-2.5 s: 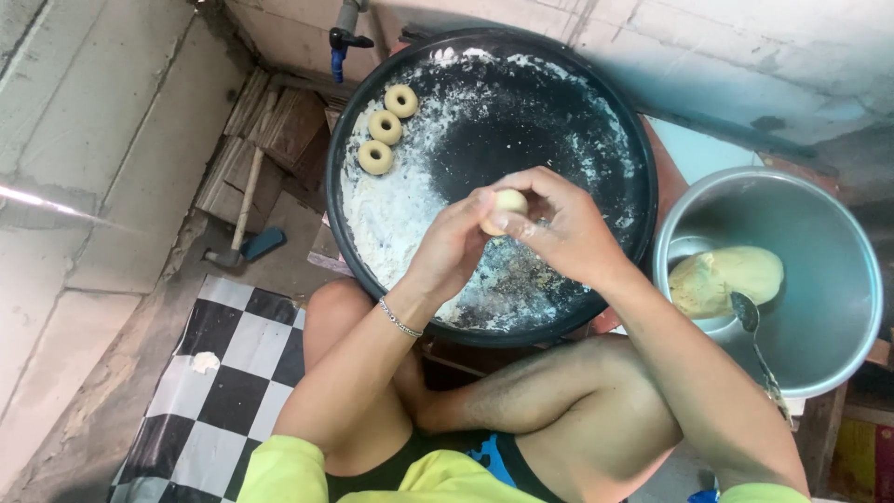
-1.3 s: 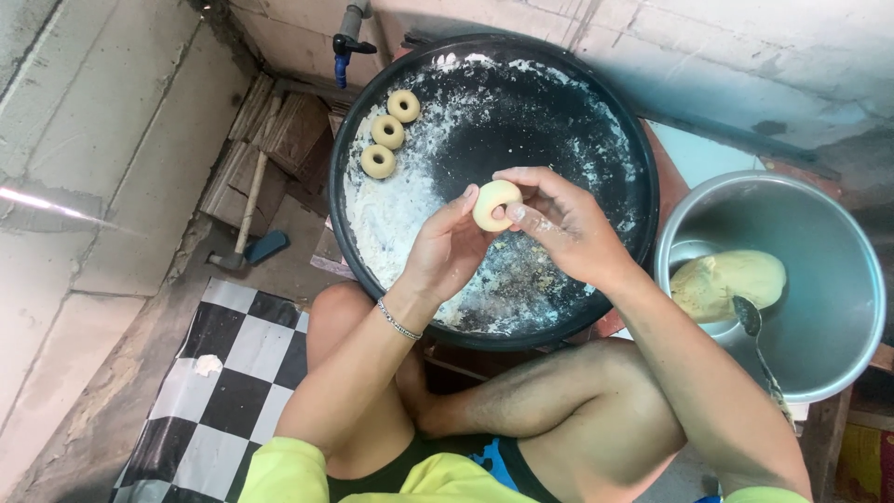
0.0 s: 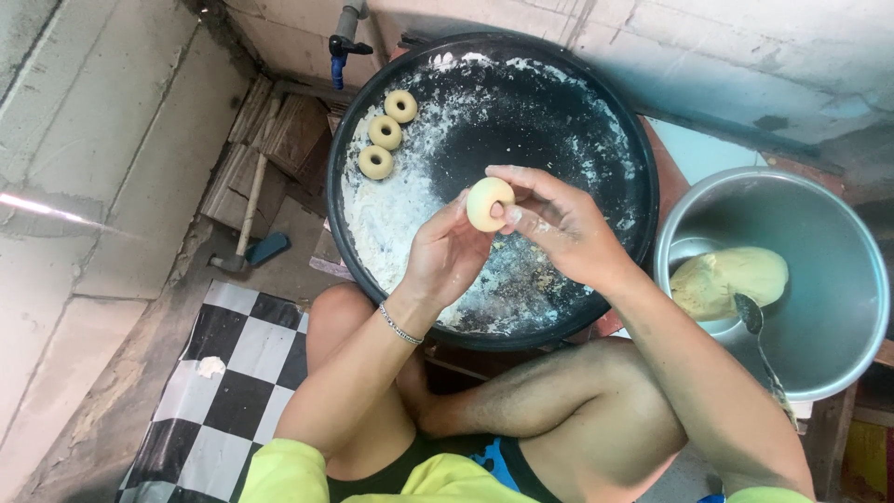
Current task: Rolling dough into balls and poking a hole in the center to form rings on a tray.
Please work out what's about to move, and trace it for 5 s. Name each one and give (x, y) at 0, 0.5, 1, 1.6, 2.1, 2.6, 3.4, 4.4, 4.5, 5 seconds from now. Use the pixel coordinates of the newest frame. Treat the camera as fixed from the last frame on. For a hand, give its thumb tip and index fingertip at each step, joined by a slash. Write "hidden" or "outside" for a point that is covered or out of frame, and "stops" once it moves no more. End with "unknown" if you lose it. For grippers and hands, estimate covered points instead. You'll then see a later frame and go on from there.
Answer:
pale dough ring: (490, 204) (492, 212) (509, 217) (514, 220) (513, 211) (502, 211) (491, 208) (503, 220) stops
left hand: (465, 192)/(486, 191) (465, 183)/(493, 193) (482, 196)/(514, 201) (482, 197)/(523, 198) (466, 186)/(519, 211) (473, 186)/(502, 209) (466, 180)/(491, 197) (480, 197)/(516, 204) (478, 199)/(514, 197) (482, 196)/(520, 201)
right hand: (508, 212)/(493, 170) (505, 212)/(494, 182) (506, 206)/(500, 194) (525, 190)/(507, 196) (496, 228)/(500, 192) (516, 203)/(498, 179) (506, 211)/(492, 182) (513, 200)/(499, 197) (491, 227)/(493, 199) (516, 197)/(504, 196)

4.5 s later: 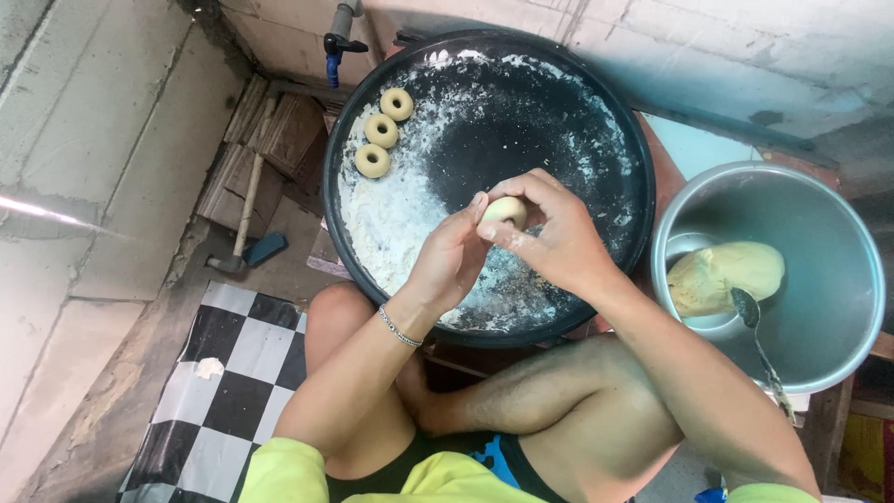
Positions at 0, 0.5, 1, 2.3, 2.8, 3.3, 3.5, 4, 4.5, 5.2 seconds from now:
pale dough ring: (504, 217) (502, 219) (495, 194) (487, 209) (488, 204) (491, 211) stops
left hand: (475, 199)/(511, 196) (479, 196)/(517, 201) (469, 190)/(512, 185) (458, 183)/(495, 191) (454, 176)/(491, 200) (460, 182)/(505, 189) (465, 192)/(504, 187) (463, 193)/(503, 184) (468, 188)/(507, 201) (464, 195)/(500, 193)
right hand: (488, 227)/(490, 199) (513, 197)/(500, 196) (500, 228)/(495, 188) (502, 208)/(491, 180) (503, 209)/(493, 177) (503, 212)/(491, 184) (502, 217)/(491, 194) (502, 216)/(490, 190) (501, 210)/(492, 191) (491, 241)/(495, 196)

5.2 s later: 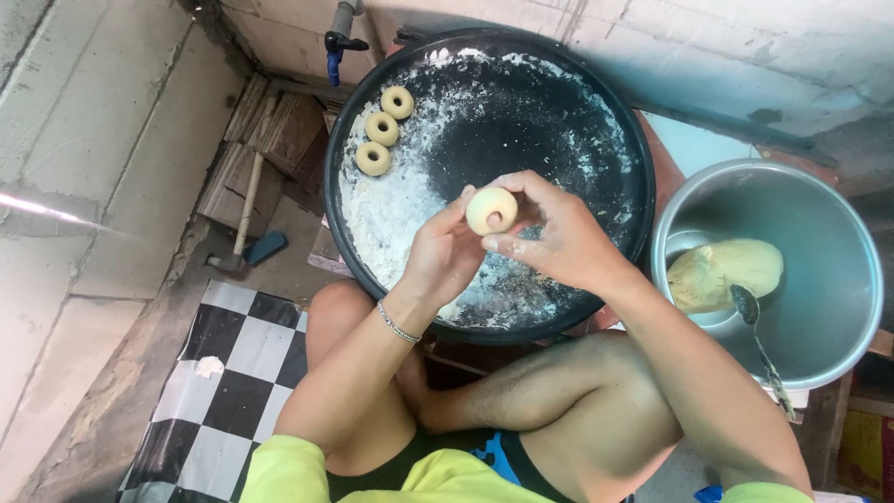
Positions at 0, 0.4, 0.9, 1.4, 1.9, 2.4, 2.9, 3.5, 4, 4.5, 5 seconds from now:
left hand: (462, 192)/(498, 190) (468, 185)/(496, 200) (463, 186)/(498, 201) (475, 199)/(515, 201) (459, 185)/(501, 199) (457, 188)/(500, 185) (476, 195)/(512, 192) (466, 189)/(506, 186) (460, 184)/(498, 198) (457, 186)/(498, 188) (465, 188)/(504, 191)
right hand: (489, 238)/(492, 193) (510, 199)/(499, 183) (496, 213)/(490, 185) (504, 195)/(496, 198) (510, 208)/(494, 190) (494, 230)/(495, 191) (494, 239)/(502, 195) (509, 201)/(501, 188) (507, 206)/(498, 179) (502, 202)/(500, 180) (512, 205)/(506, 183)

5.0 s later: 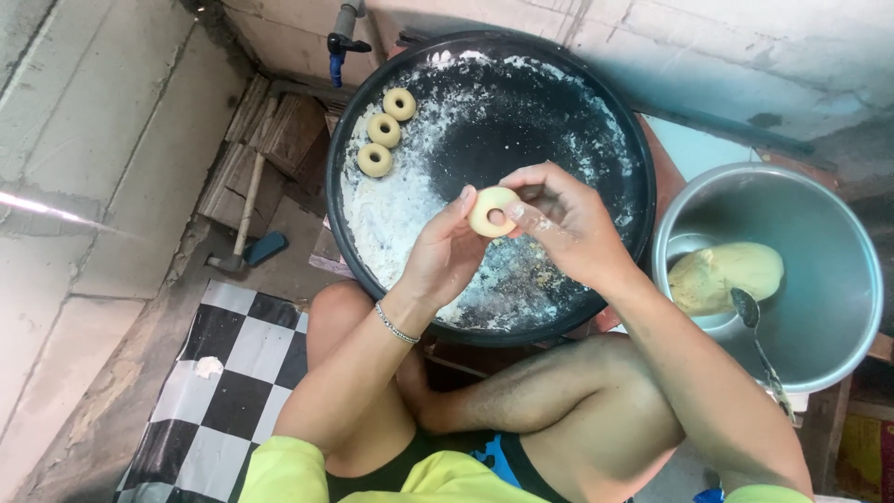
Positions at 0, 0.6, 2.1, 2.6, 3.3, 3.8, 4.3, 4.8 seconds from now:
pale dough ring: (494, 211) (509, 221) (489, 212) (489, 216) (490, 216) (490, 204) (502, 215) (505, 215)
left hand: (464, 189)/(502, 192) (483, 204)/(517, 215) (460, 184)/(493, 206) (463, 185)/(494, 210) (463, 184)/(491, 200) (457, 185)/(484, 199) (473, 199)/(504, 199) (479, 198)/(511, 207)
right hand: (510, 206)/(504, 183) (499, 224)/(500, 201) (510, 201)/(493, 183) (508, 205)/(486, 187) (512, 198)/(484, 185) (508, 201)/(492, 174) (502, 205)/(495, 191) (495, 221)/(496, 199)

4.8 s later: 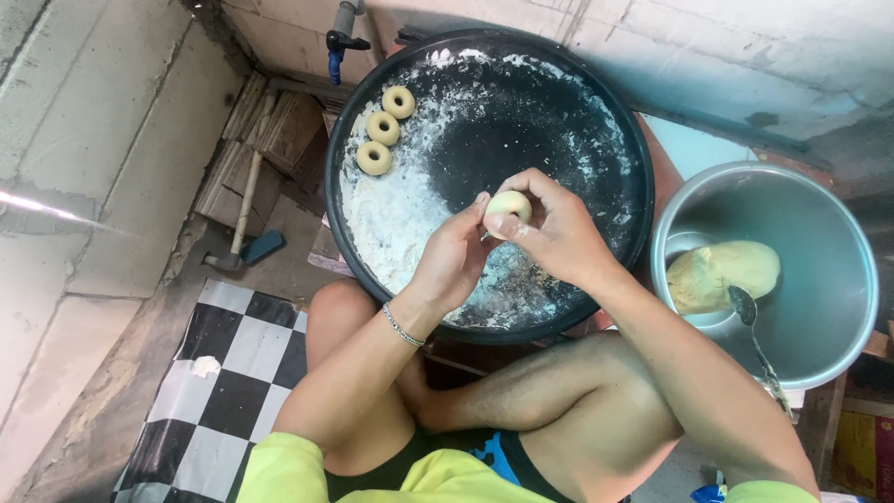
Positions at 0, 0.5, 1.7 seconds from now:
pale dough ring: (507, 214) (507, 218) (489, 211)
left hand: (481, 196)/(513, 206) (480, 198)/(514, 202) (465, 187)/(494, 196)

